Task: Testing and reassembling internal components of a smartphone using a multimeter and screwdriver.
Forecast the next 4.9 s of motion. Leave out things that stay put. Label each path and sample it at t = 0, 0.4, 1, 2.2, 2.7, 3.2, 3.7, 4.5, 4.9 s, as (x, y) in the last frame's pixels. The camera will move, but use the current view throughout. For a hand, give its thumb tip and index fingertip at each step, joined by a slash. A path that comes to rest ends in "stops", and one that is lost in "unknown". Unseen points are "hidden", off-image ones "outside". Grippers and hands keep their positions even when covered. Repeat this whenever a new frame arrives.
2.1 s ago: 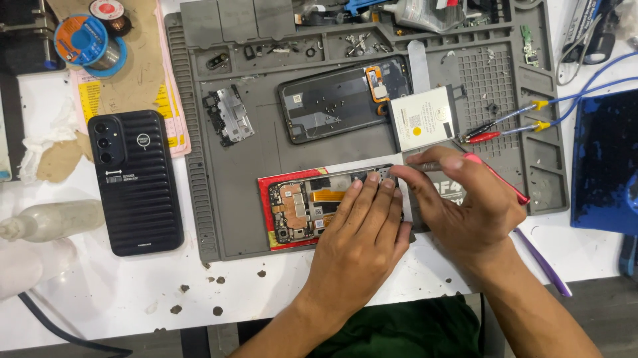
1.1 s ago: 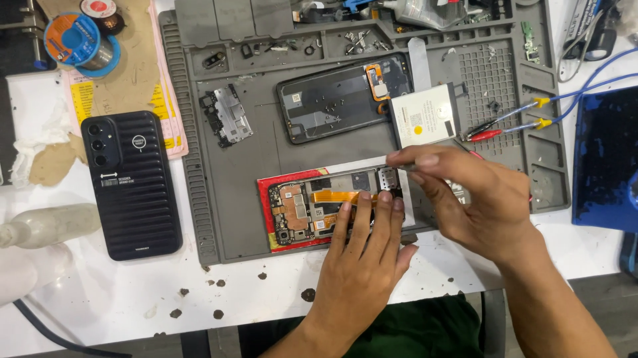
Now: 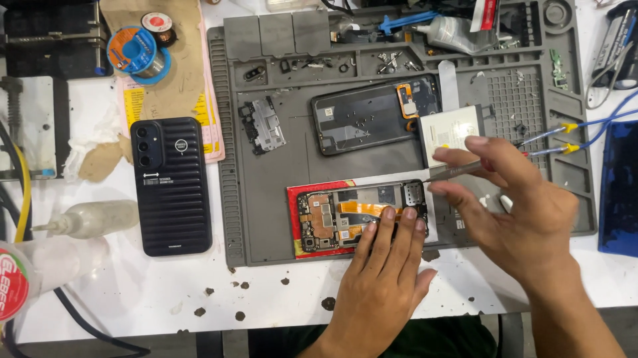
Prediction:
silver precision screwdriver with red cap: (461, 170) (497, 128) (419, 115) (422, 109) (438, 133) (450, 139) (570, 195) (566, 225) (476, 205)
tiny black screw: hidden hidden hidden hidden (367, 166) (375, 165) (445, 194) (465, 217) hidden
left hand: (436, 267)/(423, 221) (436, 267)/(423, 222) (429, 268)/(420, 229) (344, 161)/(345, 147) (357, 165)/(356, 147) (366, 164)/(367, 161) (423, 199)/(424, 193) (445, 213)/(447, 209) (433, 218)/(423, 201)
right hand: (437, 184)/(478, 149) (443, 143)/(529, 89) (392, 127)/(440, 75) (391, 120)/(446, 63) (409, 140)/(476, 81) (413, 154)/(486, 97) (495, 188)/outside (486, 224)/outside (446, 209)/(490, 181)

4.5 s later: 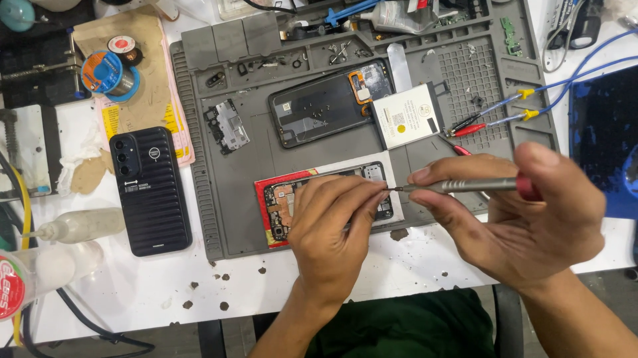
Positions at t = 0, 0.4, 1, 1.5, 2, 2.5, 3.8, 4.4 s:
silver precision screwdriver with red cap: (471, 185) (404, 178) (399, 177) (399, 176) (394, 180) (389, 181) (479, 206) (469, 211)
left hand: (380, 189)/(380, 185) (385, 197)/(373, 181) (389, 203)/(375, 183) (289, 135)/(287, 121) (309, 130)/(309, 132) (296, 132)/(296, 136) (373, 224)/(363, 217) (369, 223)/(358, 224)
right hand: (415, 194)/(528, 157) (385, 185)/(405, 153) (386, 190)/(391, 159) (389, 188)/(388, 162) (385, 193)/(392, 159) (385, 191)/(387, 165) (452, 220)/(549, 170) (448, 221)/(529, 178)

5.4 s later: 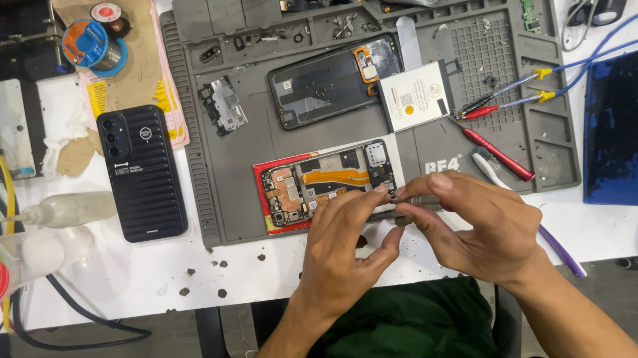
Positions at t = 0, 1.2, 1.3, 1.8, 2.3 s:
silver precision screwdriver with red cap: (424, 200) (396, 205) (396, 206) stops
left hand: (399, 227)/(380, 193) (380, 213)/(371, 179) stops
right hand: (404, 209)/(438, 179) (402, 216)/(399, 200) (388, 219)/(401, 201) stops

